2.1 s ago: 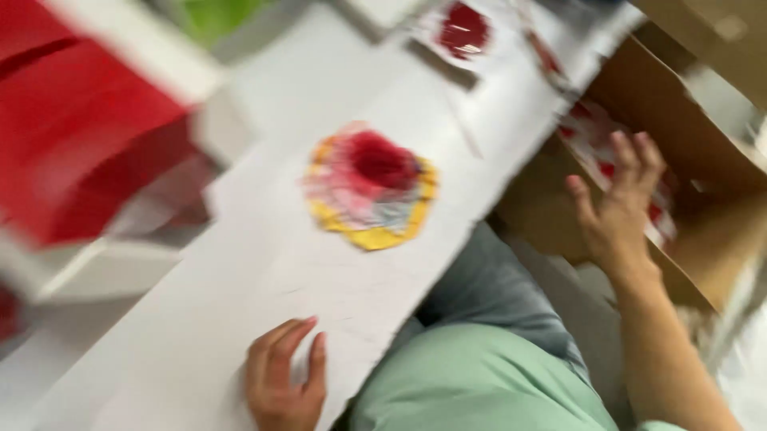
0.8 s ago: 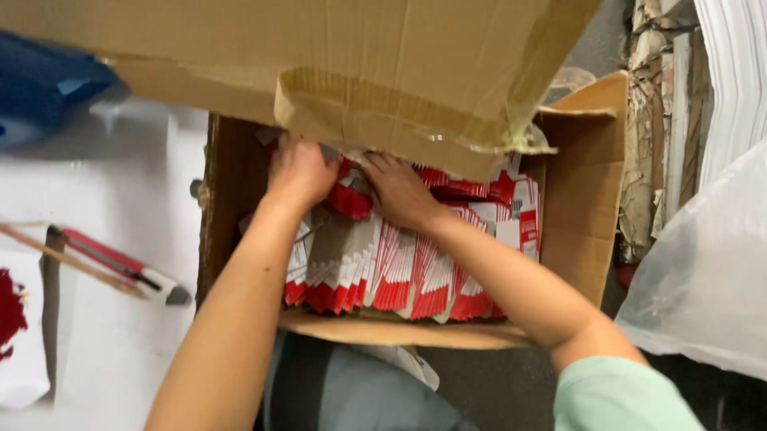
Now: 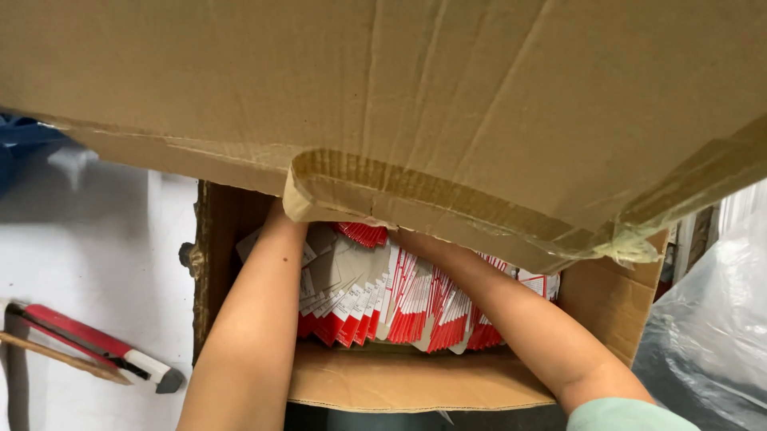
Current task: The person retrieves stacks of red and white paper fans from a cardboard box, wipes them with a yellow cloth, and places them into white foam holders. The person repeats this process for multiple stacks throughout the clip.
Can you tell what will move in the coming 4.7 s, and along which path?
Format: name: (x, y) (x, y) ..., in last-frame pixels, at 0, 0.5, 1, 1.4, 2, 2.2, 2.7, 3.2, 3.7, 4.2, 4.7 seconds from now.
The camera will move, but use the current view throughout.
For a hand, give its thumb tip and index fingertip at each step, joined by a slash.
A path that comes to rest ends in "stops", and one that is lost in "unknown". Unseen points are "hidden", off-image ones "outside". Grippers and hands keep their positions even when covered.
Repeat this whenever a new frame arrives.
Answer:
stack of red and white folded paper cartons: hidden hidden hidden hidden (363, 222) (358, 290) (358, 388) outside outside outside outside
left hand: (318, 168)/(323, 156) (297, 173)/(309, 159) (269, 174)/(283, 165) (333, 175)/(345, 165) (311, 262)/(308, 214) (274, 372)/(274, 290) outside/(297, 361) outside outside outside outside
right hand: (386, 217)/(386, 213) (381, 212)/(375, 202) (441, 254)/(431, 239) (415, 202)/(407, 187) (399, 174)/(388, 158) (443, 220)/(441, 172) (440, 309)/(417, 270) outside outside outside outside

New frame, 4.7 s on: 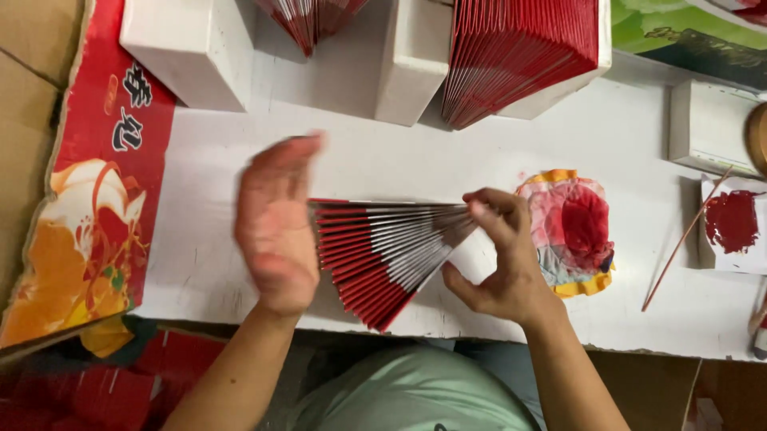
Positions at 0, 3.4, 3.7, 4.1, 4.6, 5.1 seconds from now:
stack of red and white folded paper cartons: (383, 249) hidden (585, 353) (522, 348) (468, 252) (447, 254)
stack of red and white folded paper cartons: hidden hidden (704, 360) outside (499, 370) (437, 303)
right hand: (449, 264)/(466, 209) (690, 348)/(708, 347) (718, 368)/(738, 360) outside (583, 386)/(531, 331) (458, 308)/(441, 243)

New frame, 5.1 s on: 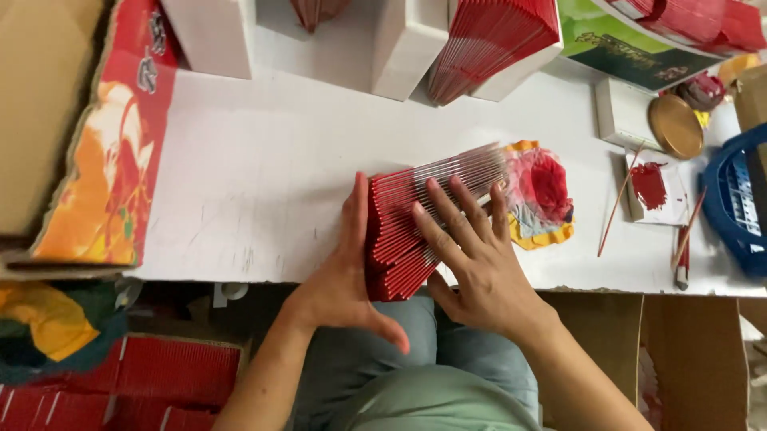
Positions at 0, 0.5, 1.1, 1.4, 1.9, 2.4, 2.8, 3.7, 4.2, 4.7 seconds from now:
stack of red and white folded paper cartons: (419, 215) (417, 221) (421, 214) (434, 212) (426, 208) (439, 229) (494, 242) (474, 281) (444, 300) (463, 299)
stack of red and white folded paper cartons: (410, 263) (418, 249) (425, 250) (437, 239) hidden hidden hidden hidden hidden hidden
red-stained yellow cloth: (536, 194) (536, 194) (536, 194) (536, 194) (536, 194) (536, 194) (536, 194) (505, 193) (472, 229) (474, 235)
left hand: (406, 338)/(357, 177) (419, 286)/(352, 174) (418, 257)/(363, 154) (416, 258)/(372, 160) (426, 262)/(394, 158) (462, 287)/(432, 127) (547, 296)/(471, 142) (499, 194)/(508, 226) (461, 215)/(483, 207) (475, 230)/(501, 198)
right hand: (425, 273)/(414, 204) (539, 210)/(495, 164) (502, 198)/(483, 189) (496, 200)/(500, 176) (402, 285)/(420, 153) (444, 277)/(475, 185) (457, 285)/(504, 201) (551, 181)/(557, 178) (485, 214)/(470, 191) (476, 224)/(478, 210)

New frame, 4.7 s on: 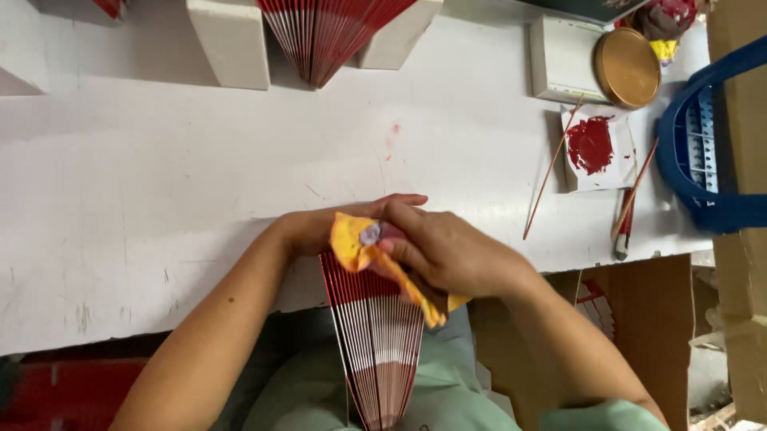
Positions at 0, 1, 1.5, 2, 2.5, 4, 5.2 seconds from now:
stack of red and white folded paper cartons: (376, 333) (395, 347) (396, 346) (398, 329) (390, 327) (397, 338) (396, 328)
red-stained yellow cloth: (383, 261) (382, 265) (375, 263) (396, 256) (397, 221) (371, 258) (427, 230)
left hand: (387, 251)/(423, 207) (386, 253)/(410, 219) (364, 271)/(385, 242) (384, 252)/(405, 222) (392, 247)/(406, 231) (355, 259)/(385, 247) (403, 245)/(426, 227)
right hand: (383, 249)/(391, 228) (383, 266)/(369, 223) (368, 287)/(375, 232) (382, 255)/(372, 231) (387, 227)/(383, 215) (354, 248)/(363, 228) (445, 233)/(431, 203)

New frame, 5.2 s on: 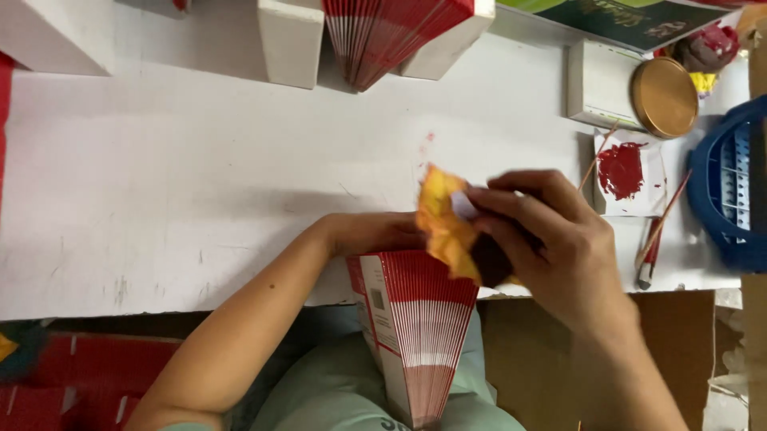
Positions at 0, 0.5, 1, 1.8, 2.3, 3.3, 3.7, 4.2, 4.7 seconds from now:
stack of red and white folded paper cartons: (417, 326) (412, 337) (412, 320) (408, 336) (407, 332) (421, 367) (409, 349) (417, 357) (406, 326)
red-stained yellow cloth: (461, 230) (446, 272) (515, 205) (441, 270) (464, 278) (373, 279) (403, 270) (384, 273) (525, 218)
left hand: (431, 245)/(453, 230) (433, 231)/(463, 222) (430, 240)/(450, 215) (421, 229)/(439, 237) (424, 238)/(455, 224) (425, 245)/(454, 221) (428, 235)/(453, 224) (429, 239)/(445, 238) (423, 247)/(451, 219)
right hand: (480, 233)/(471, 202) (472, 270)/(446, 247) (567, 184)/(528, 166) (447, 254)/(444, 243) (481, 271)/(473, 255) (410, 265)/(398, 235) (420, 269)/(408, 239) (398, 241)/(395, 216) (527, 221)/(537, 196)

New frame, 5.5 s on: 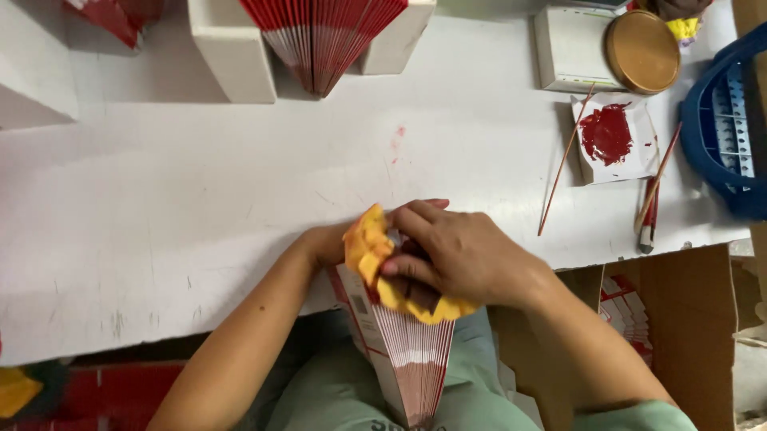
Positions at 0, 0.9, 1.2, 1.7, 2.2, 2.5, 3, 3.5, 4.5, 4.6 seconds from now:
stack of red and white folded paper cartons: (401, 338) (393, 317) (384, 274) (371, 270) (366, 257) (357, 263) (364, 250) (350, 265) (348, 256) (352, 252)
red-stained yellow cloth: (393, 266) (474, 161) (474, 161) (474, 161) (474, 161) (474, 161) (485, 161) (428, 258) (439, 314) (456, 299)
left hand: (402, 253)/(426, 222) (395, 238)/(423, 195) (387, 195)/(399, 163) (390, 331)/(415, 182) (368, 297)/(402, 175) (376, 289)/(375, 192) (375, 288)/(383, 189) (393, 300)/(396, 212) (406, 304)/(400, 218) (405, 303)/(397, 218)
right hand: (385, 270)/(396, 222) (488, 276)/(525, 199) (386, 315)/(443, 183) (386, 325)/(454, 177) (361, 309)/(414, 167) (461, 205)/(472, 146) (511, 187)/(499, 172) (435, 239)/(452, 225) (441, 263)/(455, 263) (448, 266)/(463, 266)

